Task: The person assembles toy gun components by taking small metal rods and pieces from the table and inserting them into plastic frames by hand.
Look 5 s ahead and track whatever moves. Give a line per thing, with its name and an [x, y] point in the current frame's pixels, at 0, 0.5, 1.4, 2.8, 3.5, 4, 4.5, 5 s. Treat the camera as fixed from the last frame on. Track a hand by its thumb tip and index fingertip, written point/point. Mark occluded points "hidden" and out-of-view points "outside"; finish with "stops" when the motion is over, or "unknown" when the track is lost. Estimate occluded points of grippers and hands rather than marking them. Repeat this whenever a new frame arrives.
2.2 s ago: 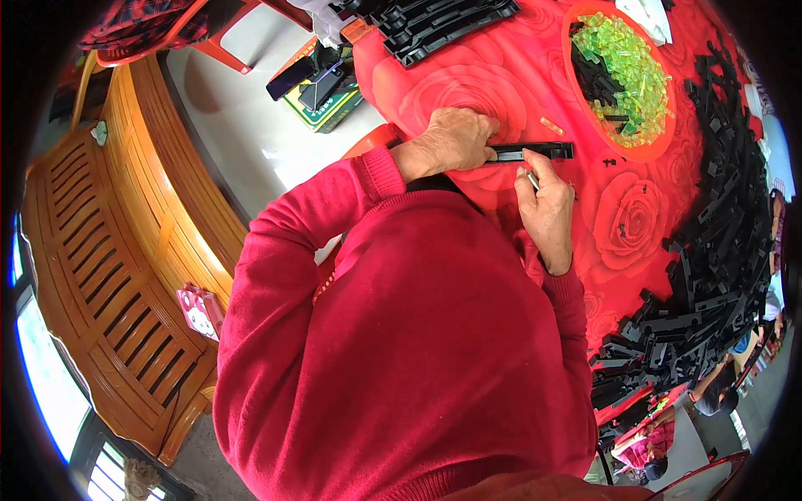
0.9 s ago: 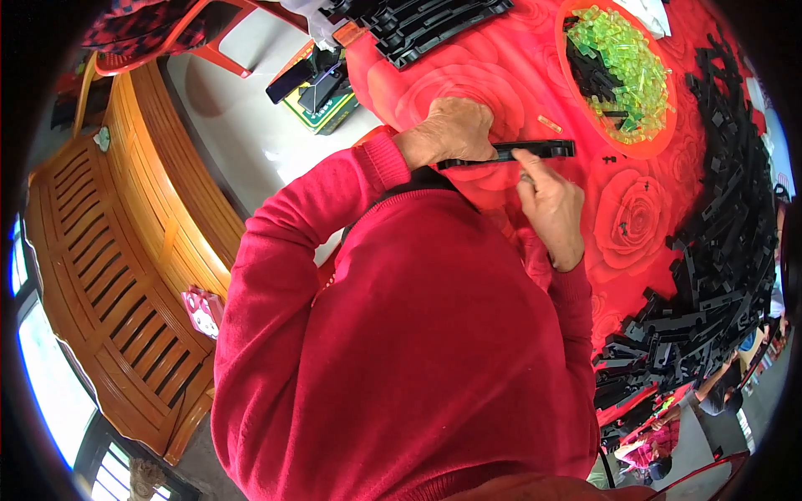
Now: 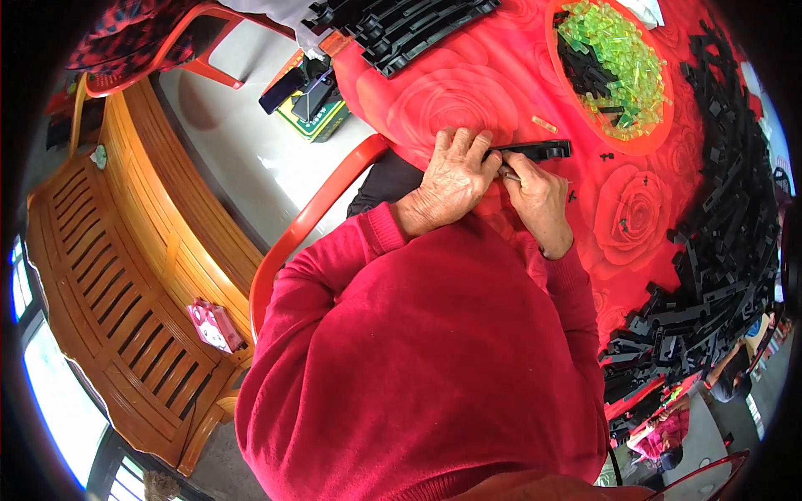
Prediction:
thin metal rod tool: [510, 174] [543, 185] [536, 170] [524, 162] [524, 163] [522, 160] [543, 164] [526, 162]
left hand: [489, 175]/[491, 154] [493, 177]/[494, 164] [497, 174]/[501, 162] [492, 176]/[500, 163] [496, 181]/[501, 167] [495, 177]/[500, 166] [498, 171]/[498, 160] [501, 174]/[507, 157]
right hand: [503, 172]/[507, 159] [531, 175]/[532, 155] [523, 175]/[519, 167] [533, 162]/[544, 161] [534, 161]/[542, 160] [537, 163]/[540, 157] [555, 172]/[552, 159] [535, 164]/[547, 160]

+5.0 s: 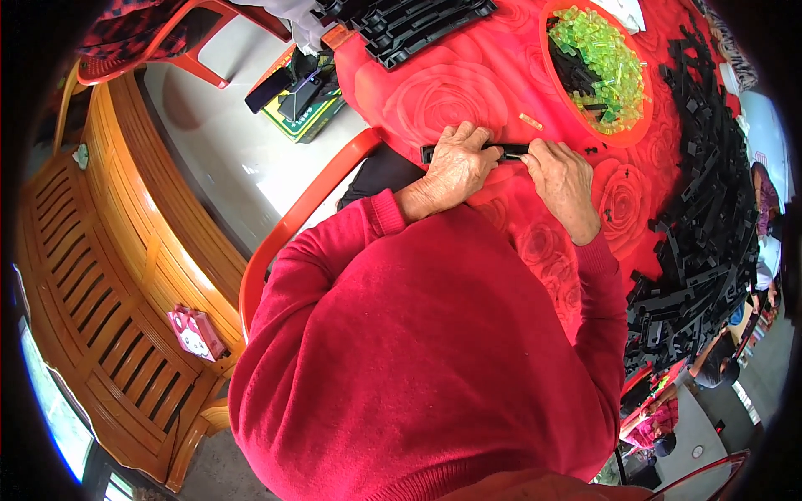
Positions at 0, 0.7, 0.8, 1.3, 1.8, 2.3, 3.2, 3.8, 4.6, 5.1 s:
black plastic toy gun frame: [496, 150] [494, 151] [489, 155] [485, 152] [483, 148] [471, 128] [459, 139] [462, 140] [463, 139] [476, 139]
thin metal rod tool: [516, 155] [535, 153] [533, 160] [525, 179] [538, 180] [539, 179] [498, 133] [493, 133] [484, 133] [513, 159]
left hand: [492, 168]/[498, 152] [486, 166]/[495, 155] [479, 168]/[491, 159] [480, 174]/[486, 161] [479, 138]/[459, 147] [474, 123]/[460, 117] [454, 158]/[466, 140] [454, 158]/[459, 142] [458, 157]/[453, 147] [464, 156]/[465, 142]
right hand: [525, 157]/[536, 154] [538, 155]/[549, 147] [530, 166]/[538, 152] [515, 182]/[527, 192] [530, 179]/[537, 191] [541, 177]/[545, 181] [505, 134]/[519, 132] [498, 136]/[512, 128] [495, 130]/[507, 124] [507, 170]/[519, 156]

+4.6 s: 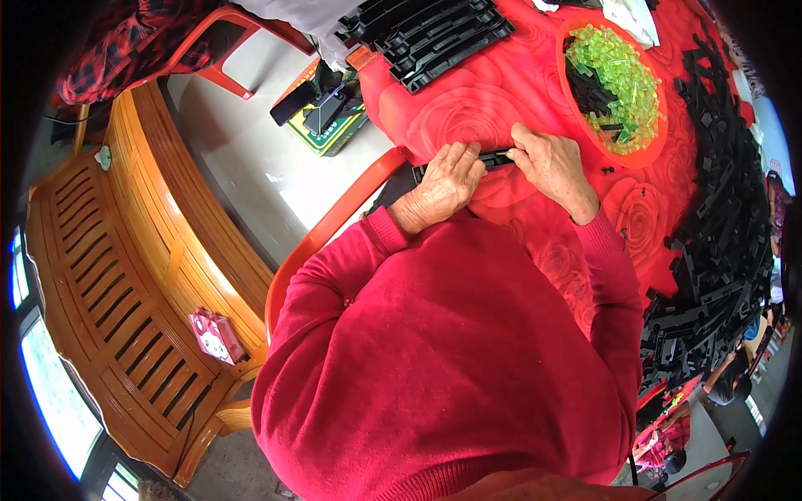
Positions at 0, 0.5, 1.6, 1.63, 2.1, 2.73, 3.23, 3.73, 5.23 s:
black plastic toy gun frame: [484, 160] [496, 160] [494, 155] [490, 157] [477, 169] [484, 169] [486, 169] [488, 171] [395, 3]
thin metal rod tool: [504, 154] [532, 179] [537, 195] [538, 197] [539, 181] [516, 174] [512, 174] hidden [549, 195]
left hand: [479, 177]/[474, 168] [485, 177]/[486, 163] [486, 162]/[468, 162] [481, 163]/[464, 161] [473, 185]/[474, 169] [475, 185]/[483, 169] [484, 185]/[488, 169] [484, 188]/[488, 176] [408, 15]/[404, 8]
right hand: [514, 151]/[526, 145] [526, 191]/[538, 177] [534, 198]/[536, 195] [536, 199]/[538, 195] [540, 185]/[548, 179] [524, 176]/[534, 173] [521, 175]/[532, 172] unknown

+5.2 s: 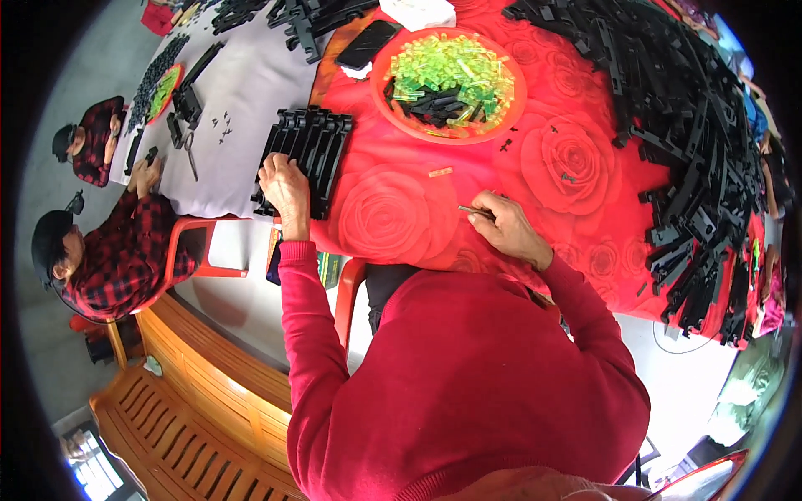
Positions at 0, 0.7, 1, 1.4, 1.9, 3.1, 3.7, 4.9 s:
thin metal rod tool: [475, 210] [526, 170] hidden hidden hidden [472, 185] [468, 171] [429, 212]
black plastic toy gun frame: hidden hidden [628, 111] [630, 112] [630, 147] [415, 216] stops
small translucent orange plastic piece: [440, 173] [440, 173] [440, 173] [440, 173] [440, 173] [440, 173] [449, 174] [410, 217]
left hand: [293, 160]/[286, 158] [399, 202]/[391, 208] [413, 229]/[408, 228] [415, 234]/[410, 227] [401, 241]/[389, 235] [401, 229]/[387, 208] [401, 239]/[392, 233] [422, 235]/[408, 223]
right hand: [475, 216]/[480, 211] [516, 176]/[525, 179] [612, 138]/[636, 145] [630, 145]/[648, 143] [664, 195]/[663, 189] [469, 192]/[466, 182] [463, 175]/[463, 167] [429, 215]/[433, 210]

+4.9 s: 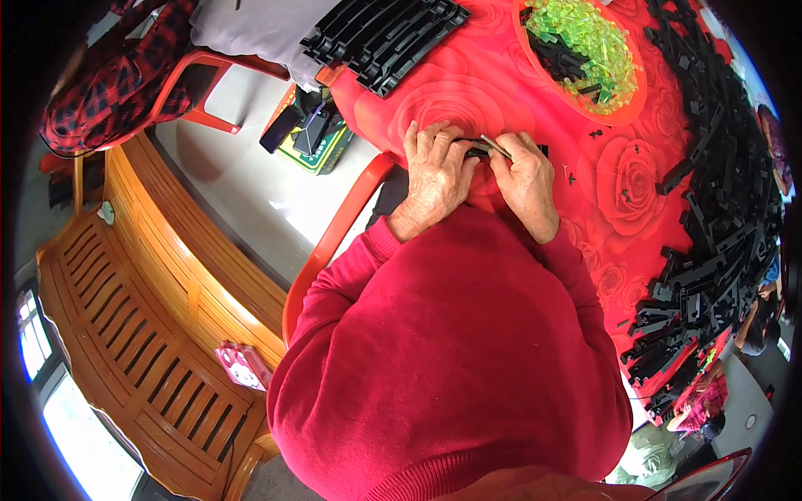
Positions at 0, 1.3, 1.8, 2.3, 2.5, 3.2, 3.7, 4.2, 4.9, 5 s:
thin metal rod tool: [496, 147] [479, 154] [554, 154] [542, 166] [535, 182] [500, 146] [495, 148] [525, 145] [516, 147] [514, 148]
left hand: [474, 165]/[469, 146] [468, 165]/[464, 147] [456, 161]/[455, 144] [454, 159]/[451, 133] [456, 159]/[450, 134] [461, 163]/[456, 137] stops
right hand: [494, 149]/[501, 147] [485, 165]/[481, 142] [545, 151]/[549, 143] [532, 165]/[533, 159] [527, 178]/[529, 172] [485, 145]/[491, 141] [482, 146]/[487, 144] [508, 142]/[513, 140] [501, 144]/[506, 143] [500, 144]/[507, 142]

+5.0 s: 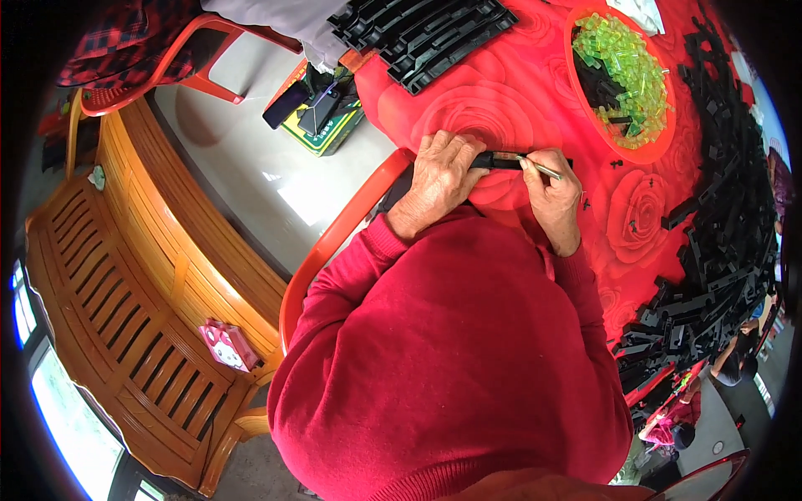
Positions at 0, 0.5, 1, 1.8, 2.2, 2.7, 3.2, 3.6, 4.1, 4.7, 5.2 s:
thin metal rod tool: [539, 167] [571, 181] [647, 169] [650, 121] [548, 238] [556, 190] [554, 172] [556, 143] [544, 138] [539, 136] [536, 134]
black plastic toy gun frame: [501, 160] [502, 156] [512, 132] stops
small flat black plastic strip: hidden hidden hidden hidden [528, 211] [521, 181] [519, 169] [516, 139] [509, 132] stops
left hand: [482, 172]/[480, 146] [480, 166]/[478, 143] [486, 144]/[486, 121] [490, 147]/[489, 109] [513, 195]/[511, 209] [501, 178]/[498, 183] [503, 169]/[499, 174] [484, 160]/[483, 147] [478, 155]/[489, 135] [471, 154]/[480, 135] [473, 148]/[500, 134]
right hand: [525, 160]/[532, 160] [570, 165]/[556, 167] [640, 162]/[640, 162] [640, 115]/[648, 115] [538, 222]/[553, 220] [533, 190]/[537, 192] [533, 169]/[540, 177] [536, 139]/[537, 146] [526, 132]/[531, 138] stops

